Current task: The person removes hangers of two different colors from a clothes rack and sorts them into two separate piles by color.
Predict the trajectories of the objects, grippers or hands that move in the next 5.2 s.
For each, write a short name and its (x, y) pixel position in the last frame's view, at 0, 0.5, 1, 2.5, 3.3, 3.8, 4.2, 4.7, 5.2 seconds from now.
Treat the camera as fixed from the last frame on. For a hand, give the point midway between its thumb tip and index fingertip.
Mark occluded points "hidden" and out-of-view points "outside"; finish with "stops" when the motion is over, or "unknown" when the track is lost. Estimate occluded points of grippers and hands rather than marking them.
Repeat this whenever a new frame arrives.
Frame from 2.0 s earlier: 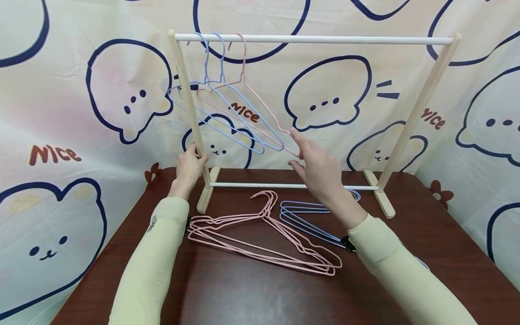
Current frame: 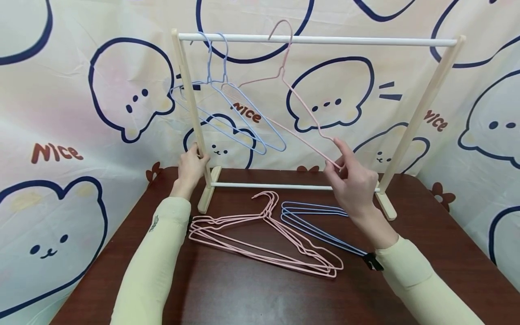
pink wire hanger: (284, 107) (283, 131) (285, 155) (269, 225) (265, 232) stops
right hand: (326, 150) (333, 172) (336, 192) (314, 238) (313, 259) (307, 234) (298, 196) (294, 163) (275, 143)

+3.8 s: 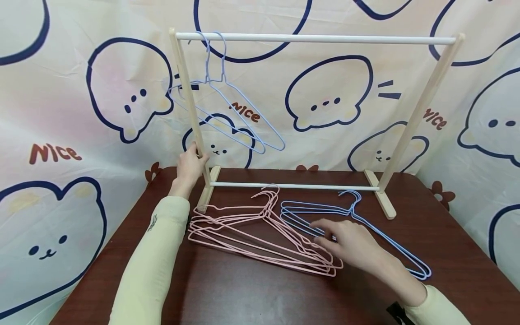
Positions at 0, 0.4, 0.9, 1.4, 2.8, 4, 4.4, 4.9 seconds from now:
blue wire hanger: (230, 107) (230, 107) (230, 107) (230, 107) (245, 84) (323, 136) (331, 156) (345, 191)
right hand: (306, 234) (296, 195) (292, 162) (274, 142) (291, 118) (365, 169) (377, 187) (394, 219)

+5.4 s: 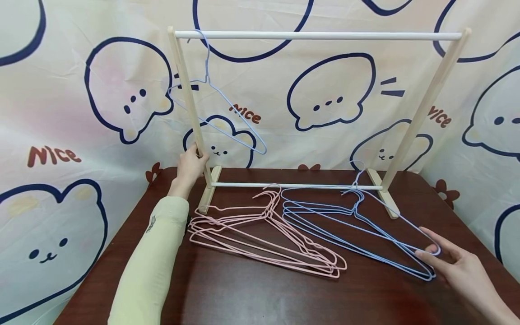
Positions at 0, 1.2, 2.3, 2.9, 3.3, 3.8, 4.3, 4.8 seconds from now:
blue wire hanger: (358, 209) (357, 227) stops
blue wire hanger: (214, 110) (214, 110) (214, 110) (214, 110) (214, 110) (215, 110) (221, 110) (232, 108)
right hand: (413, 237) (404, 236) (320, 190) (279, 162) (257, 146) (251, 141) (257, 142) (272, 140)

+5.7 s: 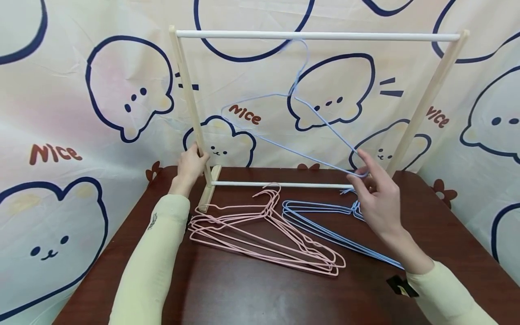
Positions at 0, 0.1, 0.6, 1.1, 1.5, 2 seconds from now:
blue wire hanger: (292, 125) (299, 132) (346, 163) (363, 196) (362, 218) (358, 226)
right hand: (349, 165) (357, 171) (404, 199) (423, 230) (423, 246) (422, 260)

